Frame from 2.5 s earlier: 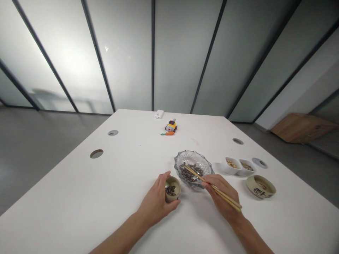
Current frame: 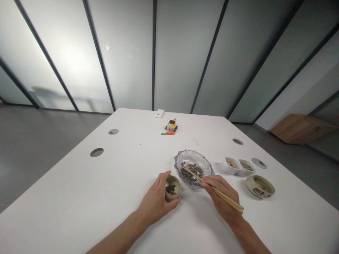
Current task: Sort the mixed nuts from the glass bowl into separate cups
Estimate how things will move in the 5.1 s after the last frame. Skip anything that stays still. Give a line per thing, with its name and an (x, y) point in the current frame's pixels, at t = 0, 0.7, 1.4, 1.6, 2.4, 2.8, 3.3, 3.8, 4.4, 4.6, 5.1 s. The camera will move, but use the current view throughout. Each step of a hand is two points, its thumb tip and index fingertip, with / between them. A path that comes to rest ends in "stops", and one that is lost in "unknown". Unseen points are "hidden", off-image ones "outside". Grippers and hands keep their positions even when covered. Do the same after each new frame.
pair of wooden chopsticks: (213, 188) (212, 189) (207, 188) (212, 189) (219, 190) (230, 188) (210, 163) (226, 180) (218, 189) (216, 192) (222, 192)
right hand: (204, 184)/(202, 184) (203, 184)/(201, 184) (199, 185)/(197, 183) (204, 187)/(202, 185) (210, 183)/(207, 184) (225, 180)/(225, 178) (204, 155)/(206, 164) (216, 174)/(213, 176) (206, 187)/(204, 185) (204, 188)/(202, 188) (209, 188)/(207, 186)

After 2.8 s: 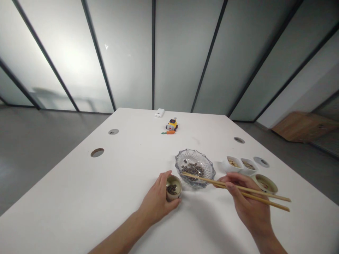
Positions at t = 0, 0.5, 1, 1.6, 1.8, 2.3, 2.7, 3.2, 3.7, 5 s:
pair of wooden chopsticks: (233, 188) (212, 162) (229, 180) (220, 189) (218, 192) (224, 192) (221, 196) (238, 194) (220, 189) (225, 188)
right hand: (228, 180)/(227, 178) (205, 155)/(208, 164) (218, 173)/(215, 176) (208, 187)/(205, 185) (206, 188)/(204, 188) (211, 188)/(209, 186) (209, 191)/(205, 189) (226, 186)/(220, 188) (212, 184)/(208, 185) (216, 180)/(212, 183)

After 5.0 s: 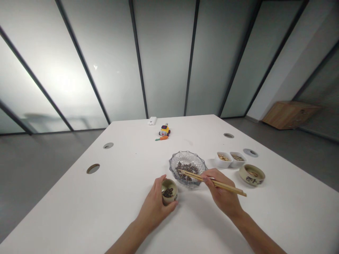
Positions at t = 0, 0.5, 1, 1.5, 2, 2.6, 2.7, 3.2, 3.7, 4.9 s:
pair of wooden chopsticks: (213, 182) (217, 177) (213, 177) (211, 178) (217, 178) (206, 183) (206, 184) (206, 186) (216, 184) (205, 187)
right hand: (204, 176)/(202, 179) (213, 169)/(208, 174) (205, 170)/(203, 175) (203, 171)/(202, 177) (210, 171)/(206, 177) (197, 180)/(196, 182) (197, 181)/(196, 182) (196, 183)/(194, 185) (205, 178)/(201, 181) (196, 183)/(194, 184)

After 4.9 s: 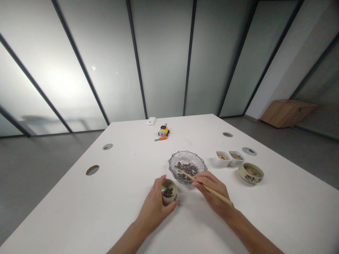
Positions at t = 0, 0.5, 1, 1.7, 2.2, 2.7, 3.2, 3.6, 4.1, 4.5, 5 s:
pair of wooden chopsticks: (204, 186) (214, 184) (204, 190) (219, 186) (202, 179) (209, 182) (219, 185) (204, 183) stops
right hand: (196, 182)/(194, 184) (201, 179)/(200, 181) (193, 186)/(192, 188) (207, 178)/(204, 183) (195, 177)/(192, 178) (198, 176)/(195, 178) (206, 178)/(203, 180) (194, 181)/(193, 182) stops

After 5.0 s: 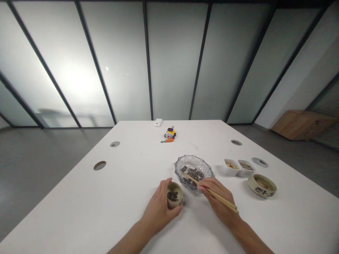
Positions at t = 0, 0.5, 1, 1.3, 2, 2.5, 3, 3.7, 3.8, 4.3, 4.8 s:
pair of wooden chopsticks: (210, 192) (209, 195) (212, 194) (208, 196) (226, 187) (217, 191) (213, 195) (209, 200) (210, 200) (224, 190) (207, 189)
right hand: (201, 187)/(198, 188) (199, 189)/(197, 190) (201, 189)/(198, 189) (199, 190)/(196, 192) (216, 179)/(211, 183) (206, 185)/(205, 188) (201, 190)/(200, 192) (197, 194)/(195, 195) (199, 192)/(196, 194) (209, 183)/(208, 184) (198, 184)/(195, 186)

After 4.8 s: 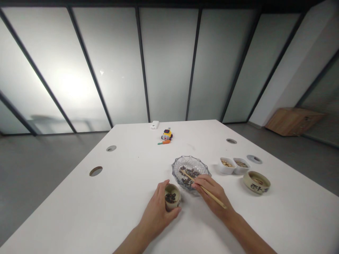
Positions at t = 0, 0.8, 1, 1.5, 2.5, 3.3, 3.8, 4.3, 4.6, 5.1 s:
pair of wooden chopsticks: (204, 189) (212, 187) (205, 187) (204, 191) (202, 188) (205, 190) (206, 190) (212, 185) (210, 186) (221, 185)
right hand: (195, 185)/(192, 186) (201, 183)/(200, 185) (197, 185)/(196, 187) (195, 188)/(193, 189) (195, 185)/(192, 185) (197, 186)/(195, 188) (199, 185)/(197, 189) (204, 181)/(202, 185) (203, 182)/(200, 185) (214, 176)/(210, 181)

